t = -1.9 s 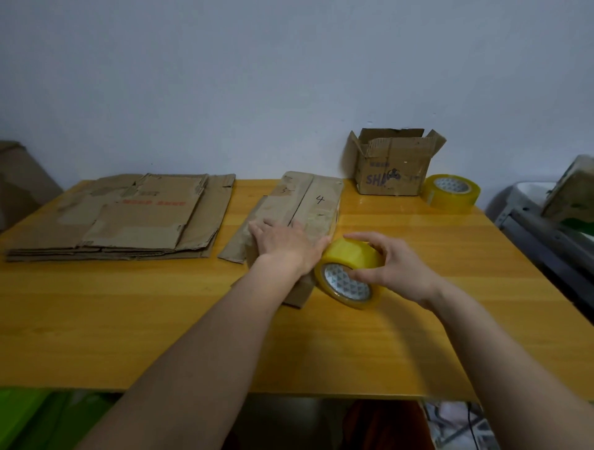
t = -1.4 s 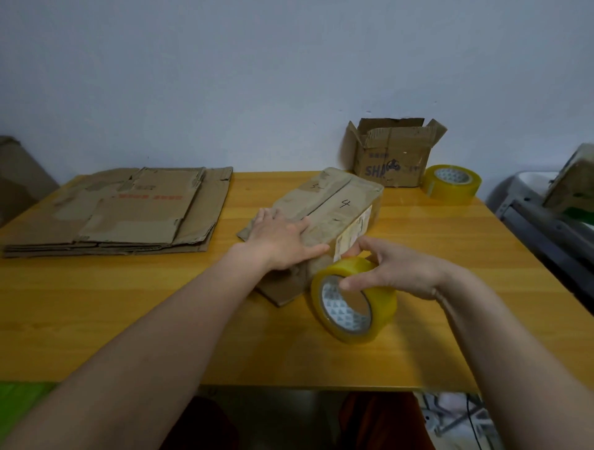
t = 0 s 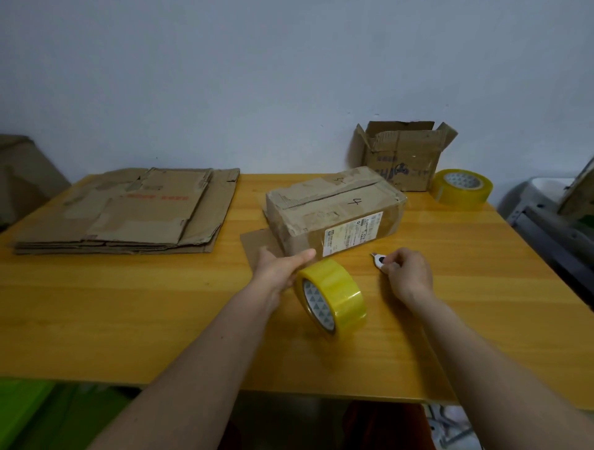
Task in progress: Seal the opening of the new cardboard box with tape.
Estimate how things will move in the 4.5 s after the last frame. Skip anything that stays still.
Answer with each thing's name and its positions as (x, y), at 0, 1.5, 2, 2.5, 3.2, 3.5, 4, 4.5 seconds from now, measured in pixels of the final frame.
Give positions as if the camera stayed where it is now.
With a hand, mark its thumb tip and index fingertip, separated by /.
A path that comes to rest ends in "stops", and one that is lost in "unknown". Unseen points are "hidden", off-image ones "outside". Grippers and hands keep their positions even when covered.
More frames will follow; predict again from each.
yellow tape roll: (330, 297) (334, 298) (334, 300) (336, 306) (320, 304) (320, 297) stops
small white box cutter: (380, 262) (316, 248) (369, 278) (362, 280) stops
left hand: (315, 253)/(269, 247) (315, 263)/(294, 242) (319, 266)/(295, 245) (314, 271)/(298, 257) (315, 263)/(297, 209) (310, 263)/(311, 241) (309, 257)/(308, 257) (305, 251)/(304, 255)
right hand: (389, 263)/(387, 262) (325, 245)/(310, 238) (373, 281)/(373, 275) (309, 240)/(304, 214) (320, 262)/(321, 263) (317, 253)/(318, 258) (321, 252)/(320, 256) (316, 250)/(311, 239)

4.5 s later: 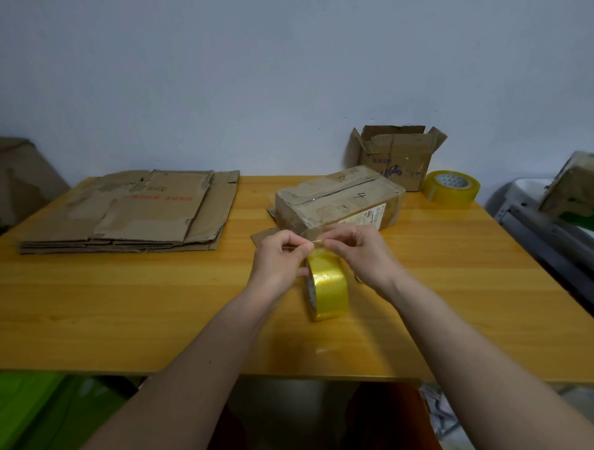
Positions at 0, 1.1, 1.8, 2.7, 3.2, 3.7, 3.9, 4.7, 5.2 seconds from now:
cardboard box marked 3 and 4 with a white label: (338, 203) (342, 211) (296, 235) (292, 234) (285, 236) (282, 235) (284, 236) (288, 236) (295, 230)
yellow tape roll: (327, 285) (444, 270) stops
left hand: (310, 243)/(310, 246) (306, 201)/(302, 197) (304, 230)/(310, 222) (302, 293)/(296, 234) (264, 291)/(274, 234) (243, 253)/(269, 236) (246, 253)/(267, 238) (300, 225)/(293, 221) (310, 271)/(295, 230)
right hand: (321, 242)/(316, 232) (356, 227)/(358, 216) (339, 205)/(323, 209) (288, 263)/(300, 223) (275, 267)/(286, 229) (252, 267)/(283, 229) (257, 269)/(283, 232) (305, 231)/(312, 230) (315, 252)/(316, 225)

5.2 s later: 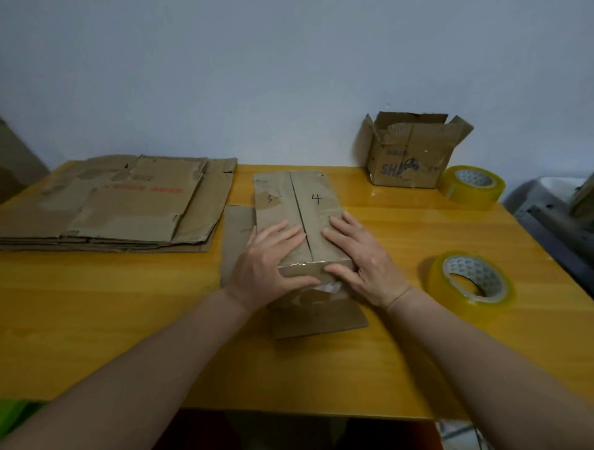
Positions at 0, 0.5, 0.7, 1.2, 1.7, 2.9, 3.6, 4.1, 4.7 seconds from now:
cardboard box marked 3 and 4 with a white label: (302, 237) (293, 249) (298, 262) (297, 261) (279, 179) (288, 249) (292, 236) (304, 202) (309, 171)
left hand: (318, 285)/(301, 235) (332, 261)/(304, 220) (331, 317)/(307, 236) (282, 255)/(254, 236) (222, 192)/(169, 151) (237, 259)/(184, 227) (196, 227)/(207, 226) (222, 187)/(235, 193) (255, 163)/(248, 162)
right hand: (324, 264)/(326, 230) (348, 241)/(331, 249) (324, 240)/(303, 243) (331, 249)/(311, 255) (287, 225)/(303, 141) (296, 317)/(310, 297) (362, 248)/(372, 227) (352, 206)/(367, 187) (340, 185)/(368, 152)

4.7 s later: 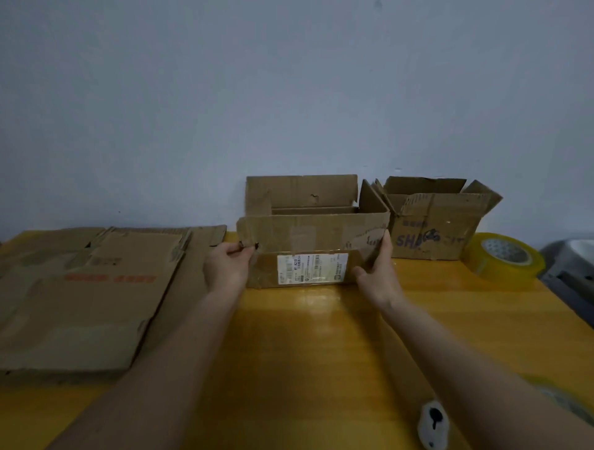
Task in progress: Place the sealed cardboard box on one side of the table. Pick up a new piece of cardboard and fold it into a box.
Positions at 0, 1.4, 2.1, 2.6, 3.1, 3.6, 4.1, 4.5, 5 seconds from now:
cardboard box marked 3 and 4 with a white label: (311, 239) (340, 182) stops
foldable cardboard box with red print and striped flaps: (88, 297) (91, 299) (101, 341) (275, 394) (313, 342) (335, 288) (364, 354) (340, 377) (356, 334)
left hand: (248, 244)/(239, 241) (49, 410)/(38, 363) (30, 379)/(53, 364) outside/(246, 361) outside/(336, 284) (196, 324)/(168, 178) (41, 338)/(73, 222) (93, 366)/(69, 305) (291, 244)/(311, 248)
right hand: (354, 270)/(385, 229) (100, 353)/(141, 322) outside/(227, 414) outside/(304, 434) outside/(401, 414) outside/(517, 394) outside outside (452, 290)/(430, 283)

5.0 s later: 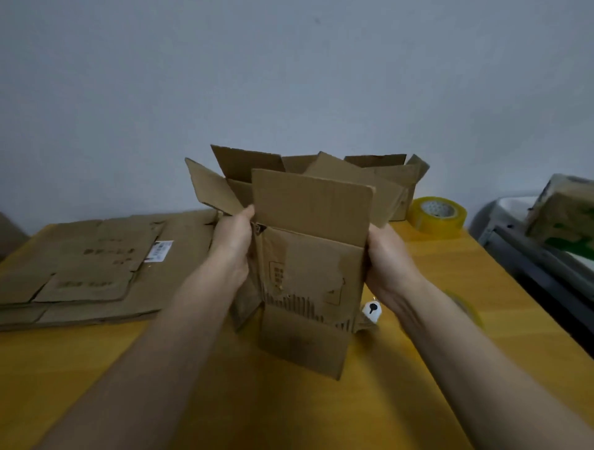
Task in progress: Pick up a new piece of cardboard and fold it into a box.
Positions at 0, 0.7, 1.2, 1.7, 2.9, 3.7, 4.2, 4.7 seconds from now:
foldable cardboard box with red print and striped flaps: (304, 264) (306, 269) (301, 259) (307, 253) (297, 252) (315, 247) (295, 285) (329, 284)
left hand: (252, 204)/(267, 207) (236, 296)/(247, 318) (238, 281)/(218, 311) (254, 301)/(231, 234) (297, 284)/(260, 255) (332, 302)/(290, 243) (338, 368)/(302, 262) (401, 287)/(330, 247)
right hand: (339, 218)/(327, 215) (367, 274)/(372, 274) (363, 266)/(370, 265) (388, 253)/(443, 231) (306, 279)/(301, 222) (367, 194)/(365, 210) (338, 285)/(326, 242) (356, 249)/(371, 222)

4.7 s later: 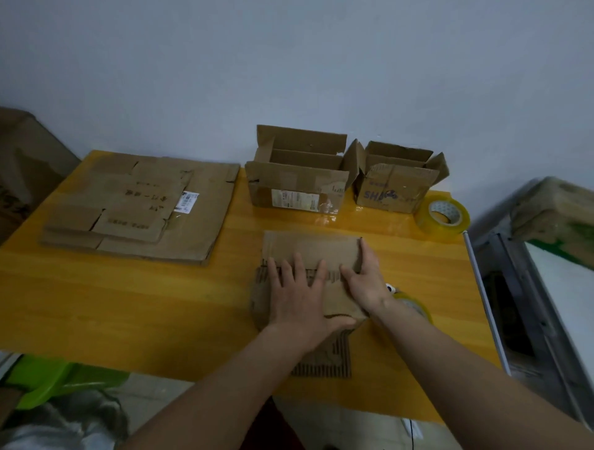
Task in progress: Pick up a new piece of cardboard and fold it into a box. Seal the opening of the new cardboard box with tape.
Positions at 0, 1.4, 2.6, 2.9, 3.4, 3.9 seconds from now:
yellow tape roll: (411, 311) (424, 322) (421, 280) (417, 280) (402, 283) (387, 281)
foldable cardboard box with red print and striped flaps: (311, 288) (347, 291) (358, 303) stops
left hand: (358, 313)/(321, 255) (358, 314)/(353, 265) (366, 253)/(377, 236) (359, 247)/(364, 226) (351, 247)/(357, 244) (332, 251)/(332, 258)
right hand: (341, 262)/(363, 236) (414, 336)/(407, 326) (415, 244)/(399, 246) (412, 244)/(396, 249) (396, 246)/(381, 251) (354, 289)/(373, 241)

